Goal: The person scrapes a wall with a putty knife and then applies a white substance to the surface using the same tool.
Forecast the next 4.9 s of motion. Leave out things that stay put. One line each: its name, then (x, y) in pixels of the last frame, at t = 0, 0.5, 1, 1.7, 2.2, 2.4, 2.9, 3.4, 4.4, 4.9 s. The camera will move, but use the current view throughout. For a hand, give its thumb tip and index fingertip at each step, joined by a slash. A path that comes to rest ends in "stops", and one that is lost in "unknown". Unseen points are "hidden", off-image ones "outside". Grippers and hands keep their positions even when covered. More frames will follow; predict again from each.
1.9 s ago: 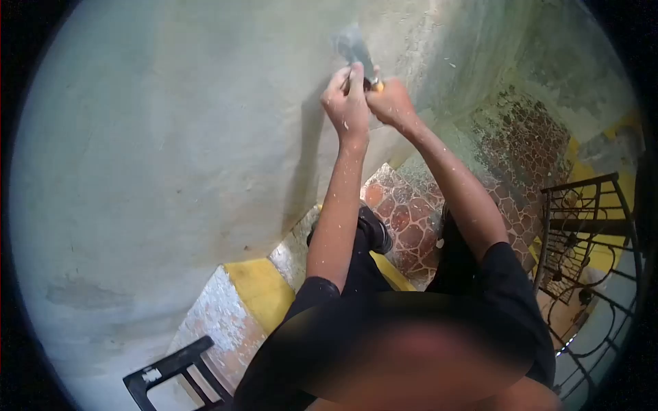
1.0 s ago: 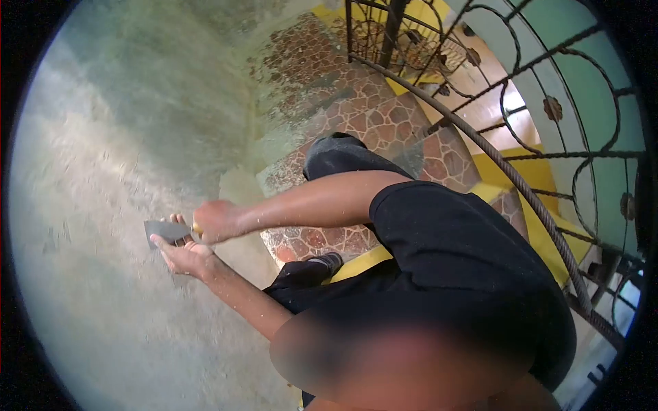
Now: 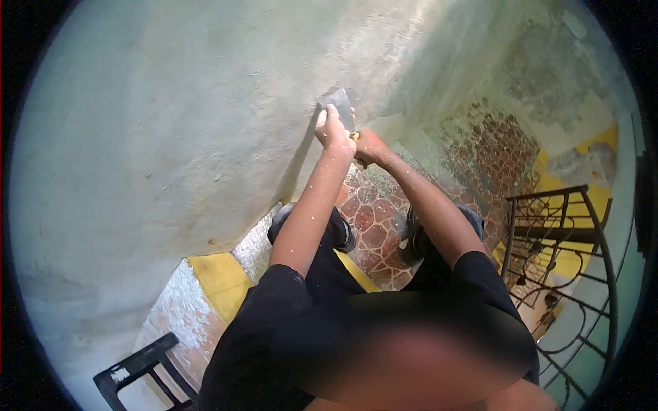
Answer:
metal putty knife with yellow handle: (347, 120) (342, 118) (334, 112) (336, 114) (327, 86) (331, 99) (363, 109) (351, 115) (341, 112) (339, 108)
left hand: (326, 103)/(335, 103) (325, 106)/(334, 110) (321, 103)/(327, 110) (323, 103)/(328, 109) (315, 82)/(321, 92) (314, 85)/(319, 101) (340, 90)/(348, 97) (340, 103)/(344, 114) (326, 103)/(327, 110) (324, 103)/(326, 108)
right hand: (342, 140)/(350, 149) (335, 137)/(344, 146) (318, 136)/(323, 140) (322, 140)/(333, 147) (311, 117)/(319, 126) (323, 123)/(334, 134) (364, 130)/(368, 119) (351, 140)/(361, 149) (334, 139)/(350, 145) (325, 142)/(339, 147)

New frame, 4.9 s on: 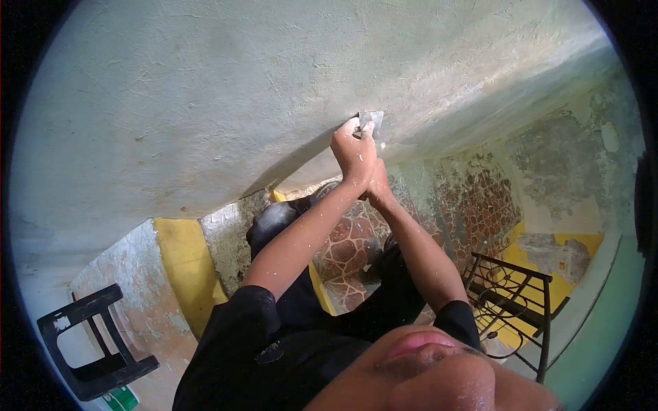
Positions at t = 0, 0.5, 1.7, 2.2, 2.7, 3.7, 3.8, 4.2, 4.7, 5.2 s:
metal putty knife with yellow handle: (377, 134) (387, 132) (393, 110) (390, 135) (379, 135) (388, 149) (387, 149) (385, 147) (390, 139) (381, 146)
left hand: (368, 123)/(367, 129) (376, 121)/(379, 129) (388, 114)/(387, 110) (393, 129)/(383, 130) (365, 118)/(370, 130) (383, 127)/(384, 133) (382, 129)/(384, 134) (382, 127)/(381, 133) (392, 120)/(385, 131) (386, 126)/(378, 135)
right hand: (347, 160)/(356, 169) (370, 156)/(380, 157) (378, 130)/(374, 129) (375, 156)/(377, 157) (359, 158)/(368, 167) (379, 166)/(387, 177) (378, 168)/(385, 178) (373, 165)/(376, 177) (371, 149)/(375, 167) (359, 154)/(363, 174)

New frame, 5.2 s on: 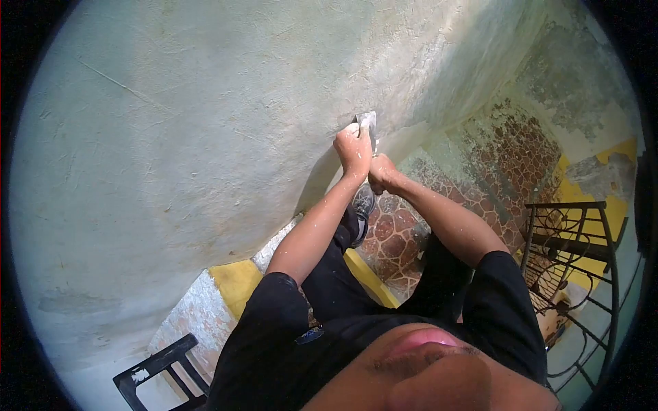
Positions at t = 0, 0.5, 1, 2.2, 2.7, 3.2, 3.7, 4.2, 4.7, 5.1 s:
metal putty knife with yellow handle: (373, 140) (376, 113) (379, 138) (371, 129) (375, 121) (383, 94) (370, 136) (374, 130) (378, 129) (372, 135)
left hand: (367, 121)/(365, 132) (369, 105)/(369, 119) (370, 119)/(368, 130) (367, 120)/(365, 131) (370, 111)/(368, 126) (377, 89)/(374, 103) (362, 121)/(361, 135) (365, 113)/(366, 127) (365, 113)/(370, 124) (365, 114)/(362, 128)
right hand: (359, 155)/(369, 171) (355, 152)/(364, 158) (368, 158)/(377, 168) (358, 157)/(374, 169) (364, 153)/(378, 163) (365, 133)/(372, 144) (361, 149)/(372, 169) (371, 145)/(380, 158) (378, 147)/(388, 158) (359, 150)/(371, 166)

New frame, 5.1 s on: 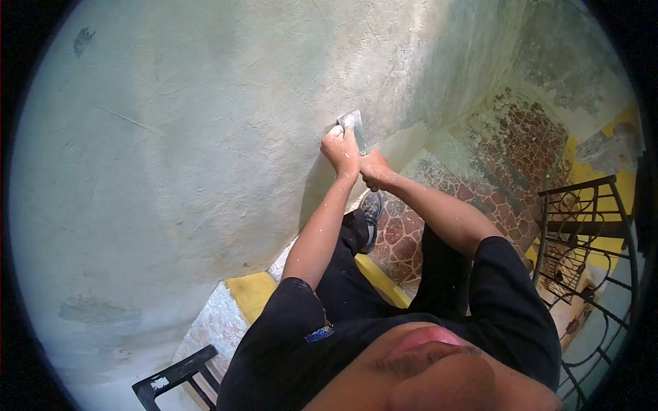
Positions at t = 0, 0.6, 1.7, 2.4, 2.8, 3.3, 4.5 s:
metal putty knife with yellow handle: (360, 140) (360, 128) (358, 139) (359, 140) (364, 148) (364, 148) (355, 157)
left hand: (349, 121)/(349, 135) (349, 119)/(350, 128) (346, 126)/(349, 142) (345, 131)/(349, 139) (342, 136)/(346, 135) (341, 136)/(344, 135) (338, 141)/(342, 137)
right hand: (350, 156)/(363, 169) (357, 144)/(364, 159) (361, 157)/(368, 167) (364, 158)/(374, 165) (363, 169)/(378, 174) (366, 172)/(379, 173) (355, 174)/(359, 161)

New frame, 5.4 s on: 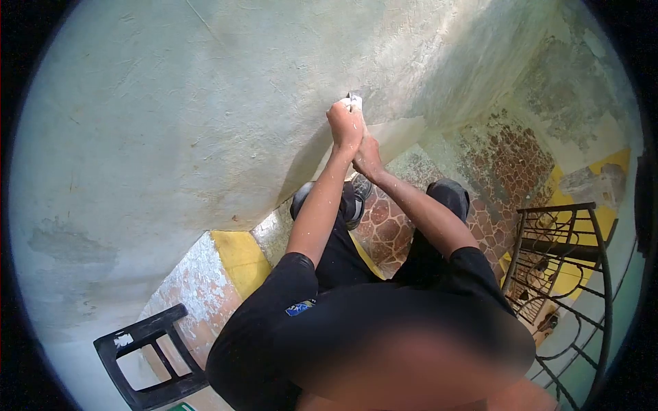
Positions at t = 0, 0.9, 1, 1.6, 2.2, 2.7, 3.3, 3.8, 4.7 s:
metal putty knife with yellow handle: (358, 110) (360, 106) (360, 103) (364, 108) (366, 110) (367, 104) (368, 110) (366, 103) (421, 71)
left hand: (354, 103)/(354, 105) (356, 96)/(356, 101) (357, 94)/(357, 100) (357, 97)/(358, 100) (359, 100)/(360, 103) (360, 91)/(363, 95) (360, 97)/(362, 100) (358, 92)/(362, 96) (377, 83)/(377, 80)
right hand: (342, 137)/(355, 116) (339, 135)/(348, 121) (339, 133)/(348, 120) (362, 133)/(368, 100) (369, 134)/(368, 102) (370, 124)/(370, 92) (370, 130)/(371, 98) (363, 126)/(370, 93) (408, 83)/(422, 56)

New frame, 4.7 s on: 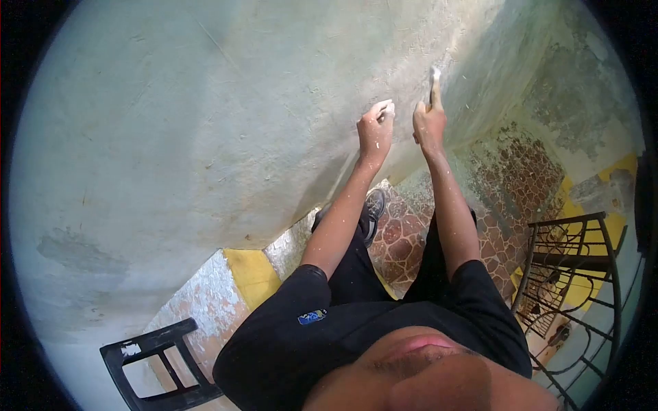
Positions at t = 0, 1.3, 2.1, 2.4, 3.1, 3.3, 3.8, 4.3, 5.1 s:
metal putty knife with yellow handle: (433, 92) (376, 129) (374, 126) (392, 91) (373, 130) (373, 133) (385, 112) (393, 106) (383, 116)
left hand: (389, 106)/(389, 103) (370, 122)/(372, 131) (370, 118)/(369, 129) (386, 88)/(384, 100) (372, 121)/(371, 128) (371, 121)/(368, 126) (383, 107)/(378, 113) (392, 104)/(389, 110) (382, 109)/(378, 120)
right hand: (420, 105)/(433, 77) (375, 151)/(379, 121) (361, 153)/(380, 122) (377, 121)/(397, 91) (371, 150)/(380, 122) (367, 149)/(378, 123) (367, 137)/(387, 112) (377, 132)/(391, 111) (371, 141)/(386, 118)

